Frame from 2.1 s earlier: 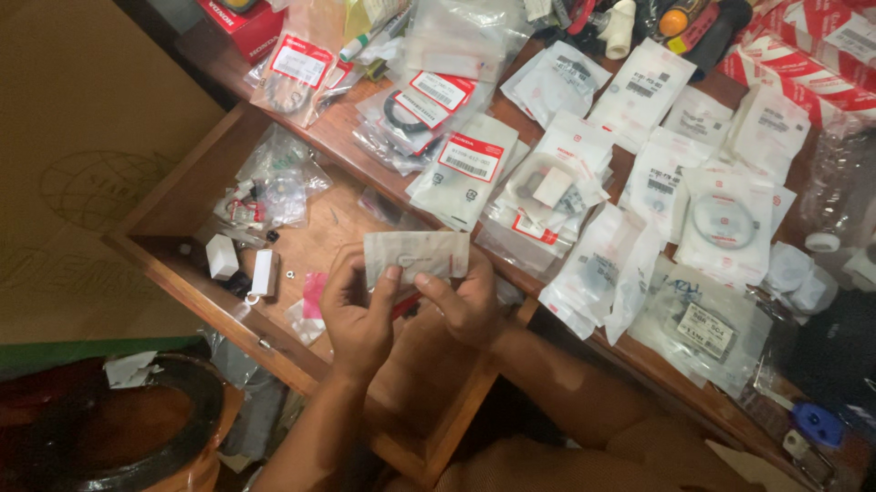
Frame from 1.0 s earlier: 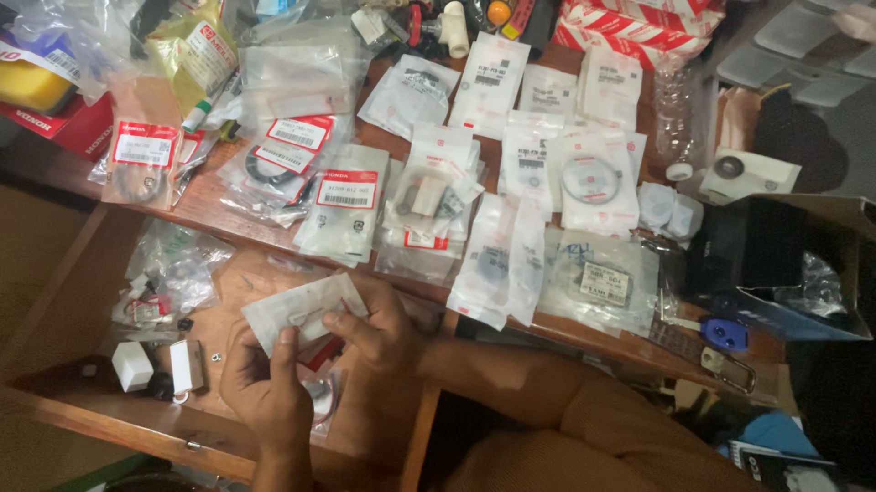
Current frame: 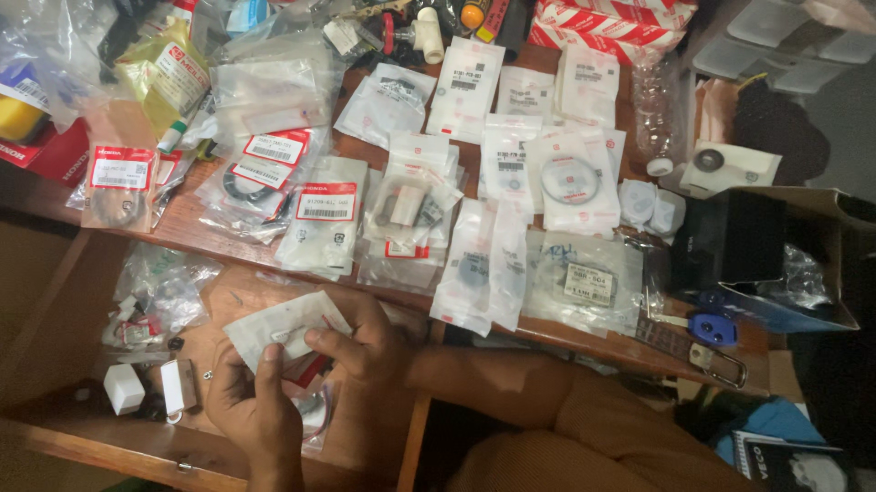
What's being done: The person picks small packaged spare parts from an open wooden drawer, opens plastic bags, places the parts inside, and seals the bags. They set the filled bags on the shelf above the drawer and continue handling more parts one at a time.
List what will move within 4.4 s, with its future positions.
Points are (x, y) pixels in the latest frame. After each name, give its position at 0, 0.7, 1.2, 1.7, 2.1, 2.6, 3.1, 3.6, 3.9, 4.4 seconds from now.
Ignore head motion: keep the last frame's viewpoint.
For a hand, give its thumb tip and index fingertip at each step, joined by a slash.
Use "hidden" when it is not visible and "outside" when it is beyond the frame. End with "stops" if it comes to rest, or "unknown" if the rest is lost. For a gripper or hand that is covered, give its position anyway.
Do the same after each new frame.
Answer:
white translucent parts packet: (287, 328) (288, 328) (312, 315) (303, 321) (298, 326) (301, 324) (295, 326) (287, 330) (284, 331) (228, 232)
clear bag with red Honda label: (309, 369) (310, 369) (323, 357) (312, 365) (311, 368) (314, 365) (308, 368) (306, 371) (301, 372) (279, 362)
left hand: (272, 348)/(269, 337) (274, 348)/(271, 338) (287, 341)/(285, 334) (282, 349)/(280, 342) (281, 349)/(280, 341) (282, 347)/(280, 339) (276, 349)/(277, 342) (270, 353)/(268, 343) (248, 362)/(250, 355) (173, 276)/(167, 272)
right hand: (314, 337)/(287, 323) (316, 334)/(296, 323) (338, 315)/(324, 300) (328, 322)/(308, 319) (324, 327)/(305, 323) (326, 326)/(306, 315) (319, 329)/(298, 323) (312, 334)/(291, 325) (308, 336)/(284, 325) (292, 368)/(293, 366)

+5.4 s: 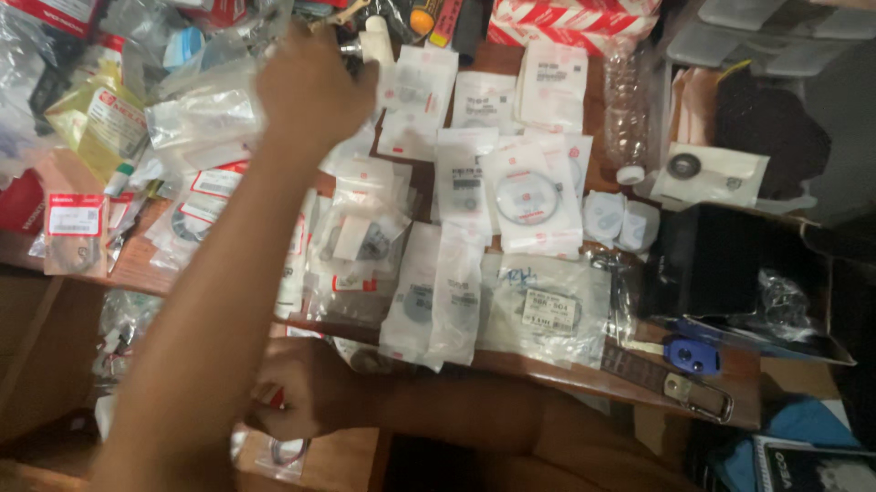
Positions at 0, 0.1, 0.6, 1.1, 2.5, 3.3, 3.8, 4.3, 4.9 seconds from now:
clear bag with red Honda label: (267, 399) (247, 400) (254, 394) (263, 373) (303, 455) (313, 430) (314, 444) (286, 442) outside
pink parts bag with label: (206, 425) (206, 425) (206, 425) (206, 425) outside (233, 429) (304, 473) (268, 473) (167, 463)
left hand: (372, 55)/(331, 44) (340, 66)/(299, 47) (145, 416)/(131, 399) (195, 440)/(173, 429) outside (221, 453)/(225, 434) (281, 476)/(285, 462) (258, 479)/(243, 456) outside
right hand: (242, 415)/(247, 408) (241, 412)/(249, 408) (269, 373)/(249, 363) (280, 360)/(262, 303) (322, 456)/(278, 435) (326, 410)/(313, 386) (331, 417)/(316, 414) (325, 424)/(304, 415) (320, 482)/(307, 479)

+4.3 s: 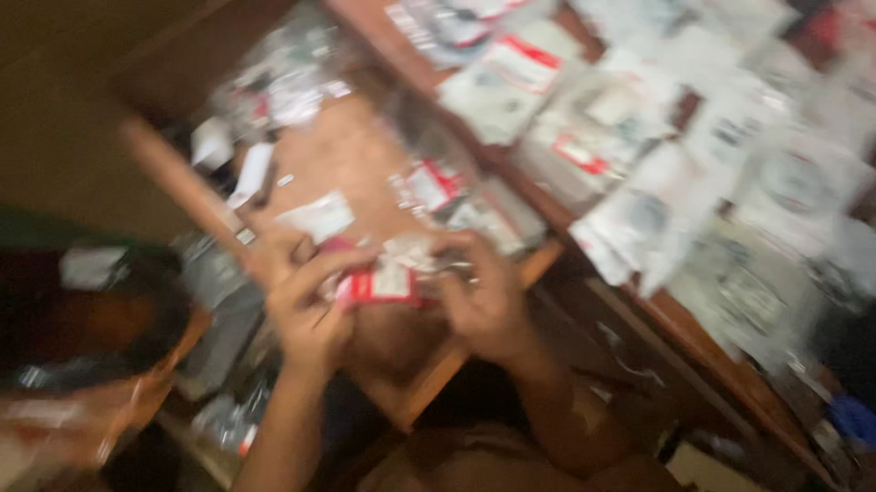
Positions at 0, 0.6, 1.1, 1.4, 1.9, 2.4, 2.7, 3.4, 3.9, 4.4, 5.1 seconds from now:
clear bag with red Honda label: (408, 262) (388, 309) (395, 312) (410, 333) (427, 290) (465, 255) (435, 282) (412, 300) (414, 302) (410, 300) (431, 301)
pink parts bag with label: (367, 280) (299, 204) (365, 252) (324, 181) (381, 308) (376, 290) (370, 308) stops
clear bag with brass sensor: (298, 79) (298, 79) (298, 79) (298, 79) (298, 79) (298, 79) (298, 79) (298, 79) (317, 81) (313, 164) (415, 285)
left hand: (358, 280)/(367, 247) (284, 274)/(284, 222) (335, 269)/(339, 224) (317, 217)/(297, 171) (346, 291)/(358, 276) (407, 314)/(415, 279) (357, 298)/(379, 275) (258, 79)/(260, 69) (328, 131)/(326, 130) (296, 193)/(314, 177) (394, 341)/(420, 299)
right hand: (452, 270)/(442, 248) (423, 317)/(414, 307) (431, 320)/(427, 312) (451, 340)/(449, 333) (479, 286)/(479, 276) (498, 240)/(509, 218) (467, 270)/(466, 252) (448, 299)/(434, 285) (451, 299)/(437, 284) (445, 294)/(431, 282) (432, 270)/(418, 245)

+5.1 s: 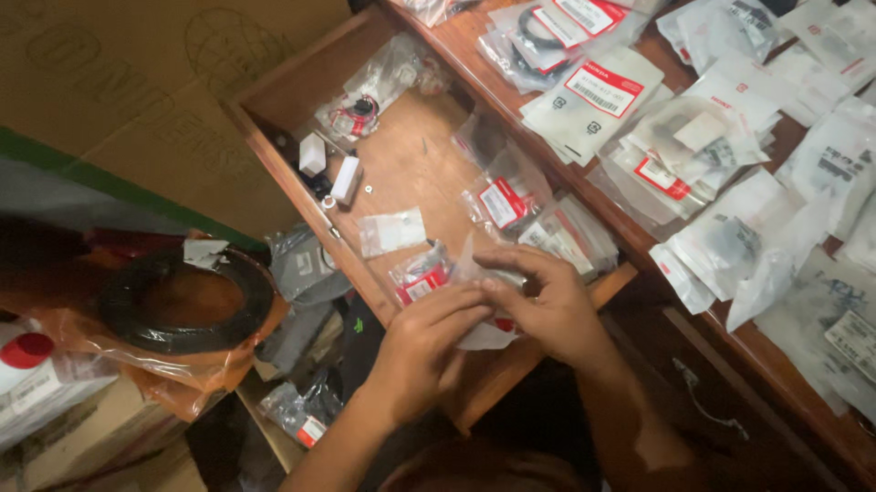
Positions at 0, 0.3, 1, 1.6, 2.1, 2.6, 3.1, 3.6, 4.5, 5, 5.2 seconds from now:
clear bag with red Honda label: (493, 312) (492, 303) (499, 269) (492, 248) (496, 264) (480, 272) (463, 249) (437, 262) (431, 245) (438, 279) (438, 285)
clear bag with brass sensor: (482, 290) (488, 304) (463, 262) (452, 261) (477, 276) (493, 279) (519, 304) (466, 274) (512, 279) (462, 276) (454, 284)
left hand: (455, 345)/(484, 307) (472, 356)/(500, 323) (435, 264)/(443, 251) (405, 264)/(415, 245) (429, 278)/(443, 270) (441, 317)/(457, 308) (428, 265)/(440, 260) (444, 267)/(461, 260) (442, 257)/(422, 223) (435, 298)/(405, 195) (426, 295)/(385, 192)
right hand: (497, 281)/(485, 257) (500, 278)/(492, 252) (526, 267)/(532, 226) (535, 257)/(529, 254) (543, 256)/(534, 254) (570, 253)/(554, 248) (555, 254)/(544, 250) (467, 218)/(468, 210) (511, 228)/(512, 219) (461, 227)/(461, 217) (458, 236)/(457, 224)

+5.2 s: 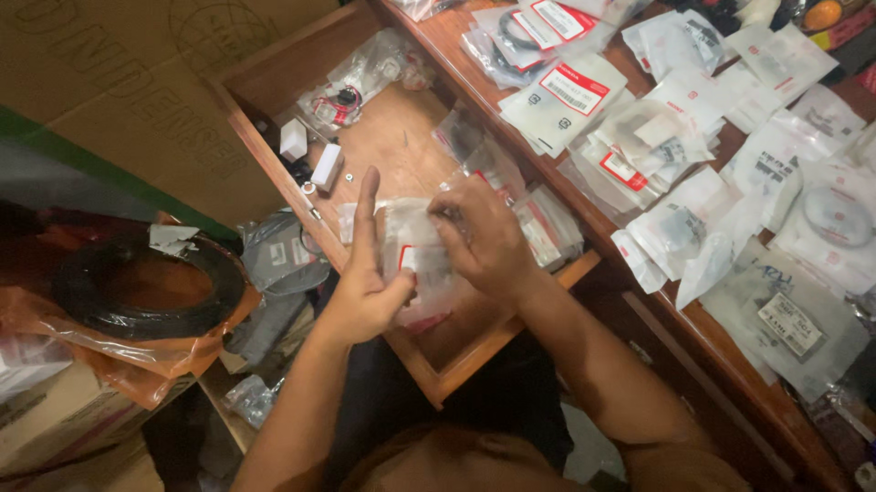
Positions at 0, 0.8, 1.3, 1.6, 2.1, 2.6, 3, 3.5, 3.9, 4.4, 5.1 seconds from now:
clear bag with red Honda label: (419, 256) (432, 144) (398, 182) (438, 146) (457, 132) (457, 135) (467, 141) (445, 143) stops
clear bag with brass sensor: (433, 260) (431, 159) (403, 196) (439, 159) (457, 143) (458, 146) (470, 153) (453, 152) stops
crumpled clear plastic bag: (385, 60) (385, 60) (385, 60) (385, 60) (385, 60) (385, 60) (385, 60) (385, 60) (385, 60) (403, 61) hidden
left hand: (404, 275)/(369, 172) (405, 153)/(405, 128) (368, 189)/(373, 182) (396, 152)/(405, 141) (435, 114)/(429, 102) (430, 118)/(431, 111) (447, 134)/(435, 119) (427, 137)/(418, 114) (397, 113)/(396, 99) (418, 82)/(402, 75) unknown
right hand: (437, 218)/(437, 206) (436, 154)/(434, 128) (410, 204)/(421, 192) (429, 194)/(457, 148) (463, 280)/(472, 257) (455, 289)/(465, 263) (452, 287)/(464, 262) (453, 289)/(465, 265) (451, 289)/(461, 264) (452, 291)/(459, 262) (452, 295)/(464, 269)

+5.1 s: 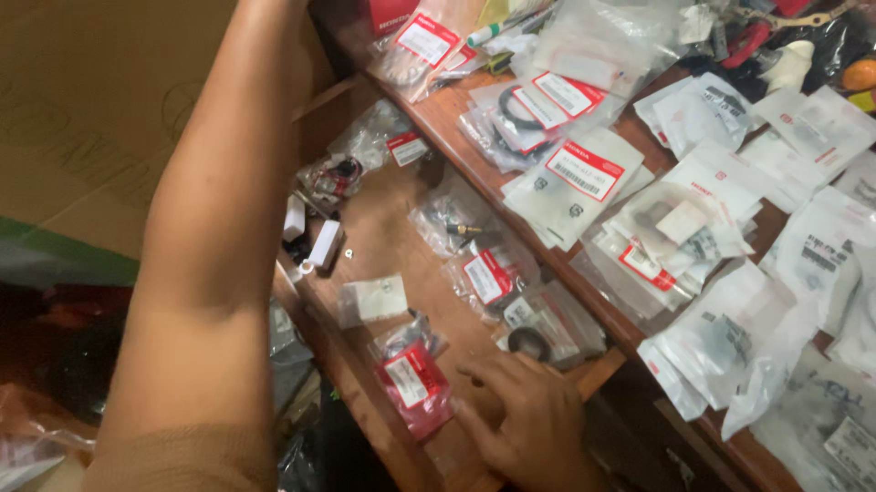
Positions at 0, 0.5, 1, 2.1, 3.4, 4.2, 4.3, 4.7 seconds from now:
small white box: (294, 217) (294, 217) (294, 217) hidden (503, 413) (508, 433) stops
small white box with QR code: (324, 243) (324, 243) (324, 243) hidden (485, 385) (486, 404) stops
right hand: (456, 402)/(469, 368) (455, 403)/(470, 373) (454, 400)/(464, 367) (458, 400)/(464, 364) (465, 425)/(497, 340) (467, 436)/(488, 349) (466, 435)/(487, 350) (464, 426)/(486, 343)

